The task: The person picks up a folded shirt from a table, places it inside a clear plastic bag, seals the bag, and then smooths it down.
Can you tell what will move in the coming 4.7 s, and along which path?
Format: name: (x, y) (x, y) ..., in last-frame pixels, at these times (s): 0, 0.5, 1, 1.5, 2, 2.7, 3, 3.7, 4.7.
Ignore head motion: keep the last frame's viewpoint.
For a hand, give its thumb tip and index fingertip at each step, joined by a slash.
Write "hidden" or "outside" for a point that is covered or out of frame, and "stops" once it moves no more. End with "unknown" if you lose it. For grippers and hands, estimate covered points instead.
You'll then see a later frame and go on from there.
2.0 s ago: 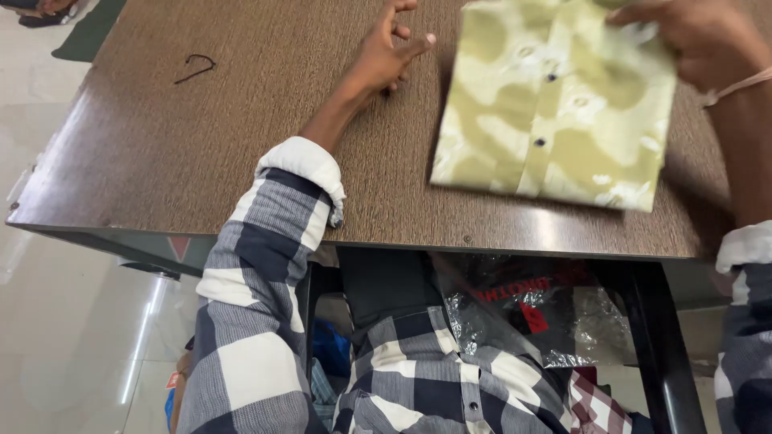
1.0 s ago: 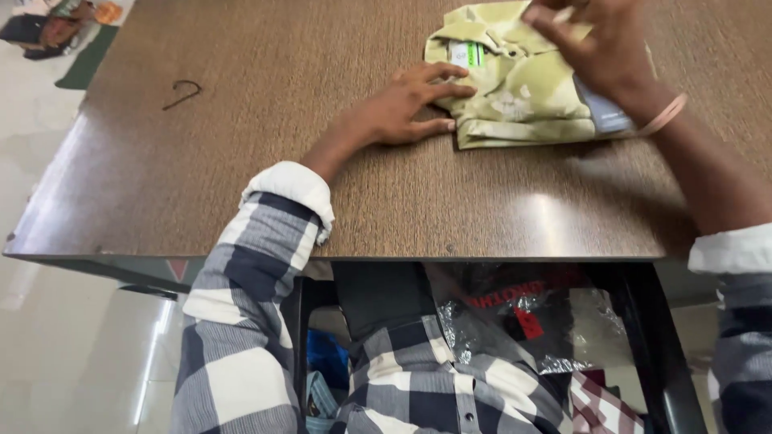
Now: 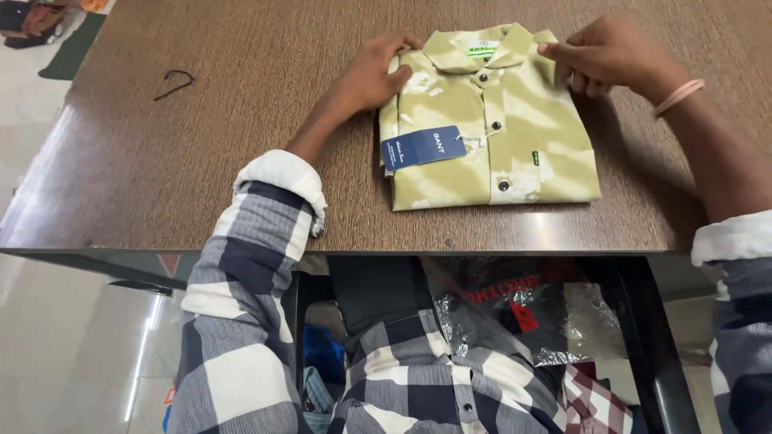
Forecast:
left hand: (412, 71)/(416, 45) (419, 63)/(414, 41) (433, 70)/(446, 23) (471, 110)/(480, 67) (467, 113)/(465, 53) (415, 29)/(403, 24) (427, 67)/(403, 34) (420, 84)/(407, 41) (405, 53)/(402, 52)
right hand: (544, 53)/(565, 75) (510, 85)/(518, 63) (525, 75)/(522, 63) (531, 80)/(503, 79) (502, 78)/(507, 53) (550, 47)/(553, 36) (547, 58)/(562, 41) (548, 75)/(547, 50) (549, 40)/(559, 27)

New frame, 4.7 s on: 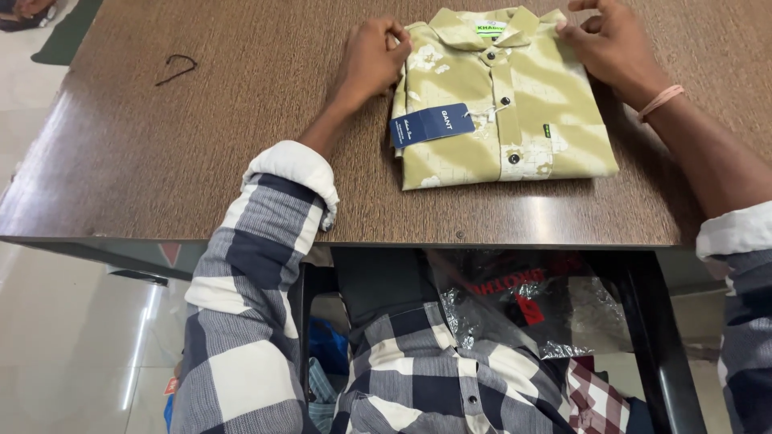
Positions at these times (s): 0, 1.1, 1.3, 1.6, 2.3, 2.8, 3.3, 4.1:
clear plastic bag with red print: (528, 303) (528, 303) (528, 303) (528, 303) (528, 303) (517, 293) (534, 198) (561, 46)
left hand: (408, 40)/(405, 39) (483, 107)/(473, 41) (483, 107)/(474, 55) (483, 110)/(475, 58) (482, 114)/(473, 58) (479, 108)/(473, 55) (479, 101)/(473, 59) (404, 3)/(411, 27)
right hand: (558, 27)/(569, 14) (502, 77)/(509, 26) (514, 71)/(528, 23) (501, 88)/(512, 32) (499, 277)/(508, 172) (570, 351)/(518, 301) unknown

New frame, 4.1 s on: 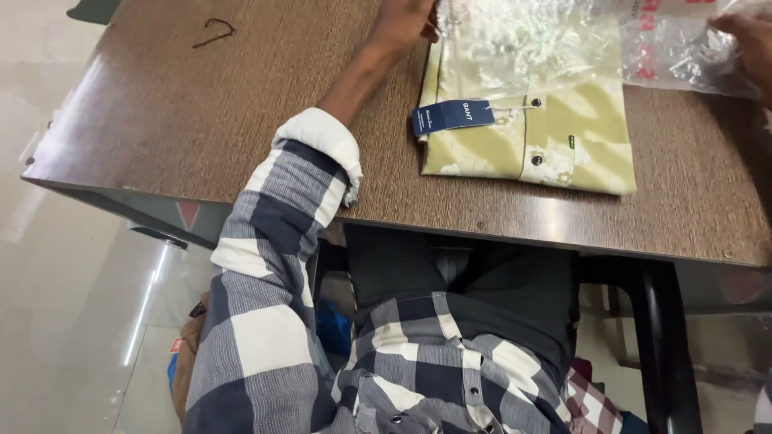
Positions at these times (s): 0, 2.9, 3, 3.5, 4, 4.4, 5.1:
folded olive-green patterned shirt: (528, 102) (539, 99) (541, 102) (595, 187) (556, 143) (509, 126) (493, 110)
clear plastic bag with red print: (591, 42) outside (404, 1) (463, 30) (443, 10) outside (456, 1)
left hand: outside/(443, 8) outside outside (486, 39)/(480, 27) (461, 18)/(463, 12) (479, 13)/(473, 6) (491, 24)/outside
right hand: (715, 34)/(705, 42) (498, 113)/(421, 95) (507, 117)/(444, 90) (551, 141)/(553, 128) (590, 51)/(574, 67) (558, 43)/(558, 39) (533, 82)/(530, 39)

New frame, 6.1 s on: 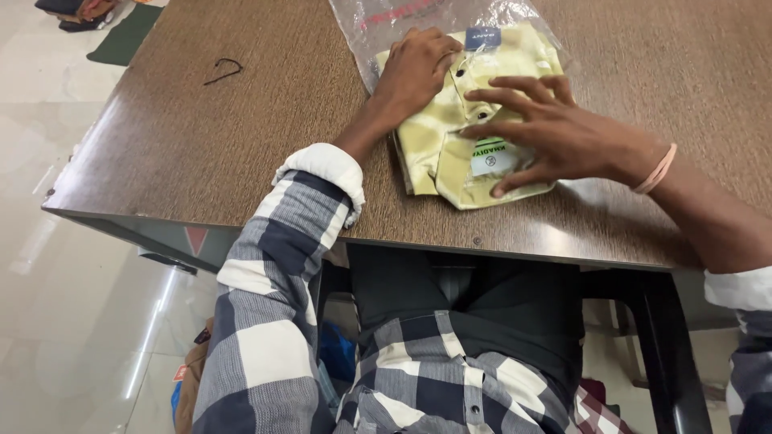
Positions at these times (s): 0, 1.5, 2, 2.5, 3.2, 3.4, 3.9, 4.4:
folded olive-green patterned shirt: (476, 111) (510, 69) (503, 66) (509, 55) (508, 75) (506, 74) (508, 74) (516, 59)
clear plastic bag with red print: (446, 36) (452, 34) (463, 34) (479, 47) (500, 63) (498, 62) (501, 60) (504, 52)
left hand: (453, 56)/(457, 48) (460, 33)/(467, 31) (473, 33)/(480, 29) unknown
right hand: (504, 213)/(466, 140) (549, 68)/(553, 42) (541, 89)/(543, 53) (552, 97)/(551, 60) (555, 127)/(531, 88) (555, 137)/(528, 94) (534, 146)/(530, 73) (532, 104)/(531, 45)

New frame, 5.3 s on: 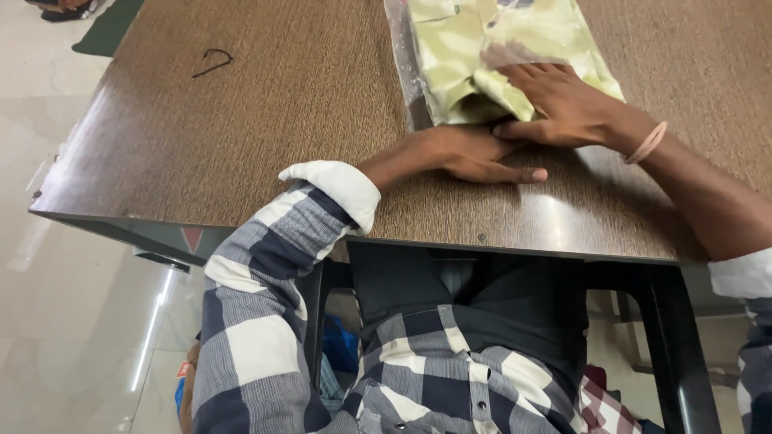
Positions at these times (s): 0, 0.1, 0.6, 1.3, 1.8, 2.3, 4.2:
folded olive-green patterned shirt: (507, 51) (507, 57) (491, 33) (490, 13) (500, 33) (501, 36) (494, 88)
clear plastic bag with red print: (495, 42) (495, 49) (491, 48) (498, 40) (503, 39) (509, 63) (503, 92)
left hand: (536, 181)/(508, 150) (535, 187)/(515, 150) (530, 190)/(549, 131) (529, 193)/(551, 133) (534, 215)/(560, 182) (468, 60)/(469, 19) (403, 26)/(378, 24)
right hand: (505, 131)/(504, 59) (504, 136)/(492, 59) (474, 94)/(467, 24) (461, 70)/outside (528, 134)/(537, 127) (503, 108)/(520, 57) (634, 10)/(638, 44)

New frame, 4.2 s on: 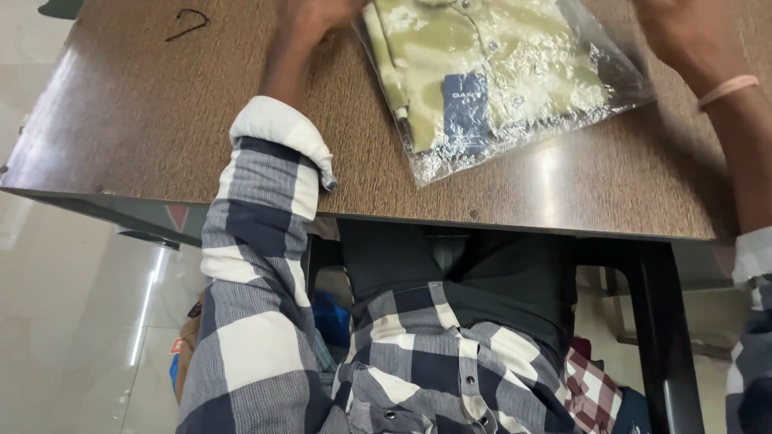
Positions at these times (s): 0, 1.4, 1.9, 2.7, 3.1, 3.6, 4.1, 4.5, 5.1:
folded olive-green patterned shirt: (485, 63) (516, 112) (488, 144) (487, 134) (489, 133) (490, 139) (511, 150) (507, 148) (507, 176)
clear plastic bag with red print: (495, 66) (518, 112) (496, 131) (496, 125) (499, 126) (502, 130) (522, 138) (518, 143) (518, 167)
left hand: outside outside (401, 7)/(391, 2) outside outside/(385, 4) (402, 14)/outside (402, 31)/(418, 6) (400, 40)/(405, 25) (402, 69)/(409, 55)
right hand: outside/(641, 13) outside (610, 13)/(619, 9) (627, 2)/(611, 6) outside/(620, 9) (618, 11)/(623, 14) outside/(640, 4) (630, 19)/(616, 7) (626, 39)/(617, 45)

